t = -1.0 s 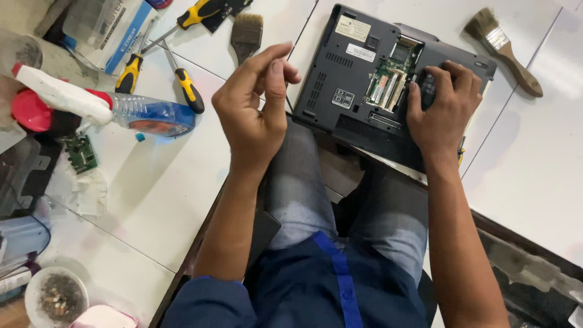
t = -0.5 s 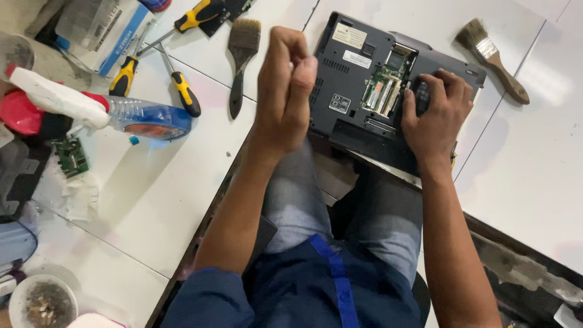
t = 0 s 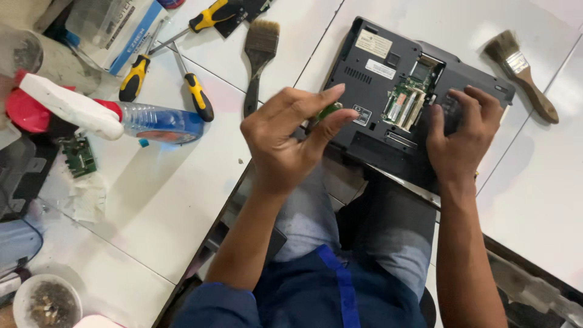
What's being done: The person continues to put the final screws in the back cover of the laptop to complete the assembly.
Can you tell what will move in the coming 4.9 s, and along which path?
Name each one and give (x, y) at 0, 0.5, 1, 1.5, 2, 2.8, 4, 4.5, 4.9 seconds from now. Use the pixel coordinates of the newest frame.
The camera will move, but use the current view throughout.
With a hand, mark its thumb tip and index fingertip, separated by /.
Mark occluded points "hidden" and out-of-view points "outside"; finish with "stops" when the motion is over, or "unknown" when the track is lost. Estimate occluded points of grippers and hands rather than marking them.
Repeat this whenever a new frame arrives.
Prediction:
small green-handled screwdriver: (326, 112) (316, 135) (306, 124) (318, 112) (333, 127) (328, 115) hidden (340, 118) (330, 124)
dark grey laptop: (412, 105) (412, 105) (412, 105) (412, 105) (420, 115) (422, 114) (432, 117) (434, 117) (440, 118)
left hand: (352, 116)/(339, 90) (309, 114)/(322, 131) (323, 134)/(317, 110) (344, 145)/(327, 104) (350, 141)/(334, 127) (322, 129)/(330, 114) (337, 134)/(331, 142) (330, 131)/(327, 140) (318, 130)/(334, 128)
right hand: (438, 106)/(451, 93) (332, 145)/(309, 132) (309, 121)/(331, 129) (328, 106)/(336, 108) (349, 125)/(373, 129) (323, 149)/(316, 106) (353, 120)/(363, 140) (340, 123)/(359, 133) (313, 152)/(298, 95)

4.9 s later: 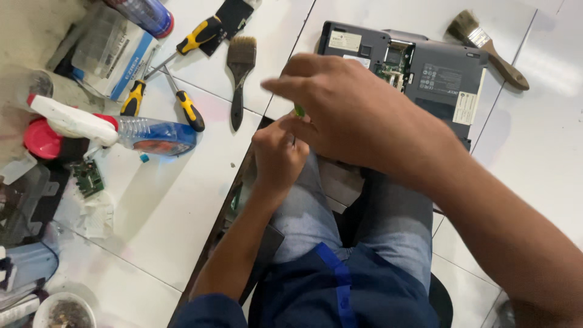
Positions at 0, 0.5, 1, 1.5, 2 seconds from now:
left hand: (295, 124)/(306, 118) (291, 129)/(293, 147) (297, 129)/(297, 137) (300, 129)/(285, 147) (299, 123)/(299, 134)
right hand: (280, 133)/(261, 85) (273, 119)/(314, 115) (304, 122)/(310, 120) (322, 114)/(332, 130) (312, 121)/(319, 121)

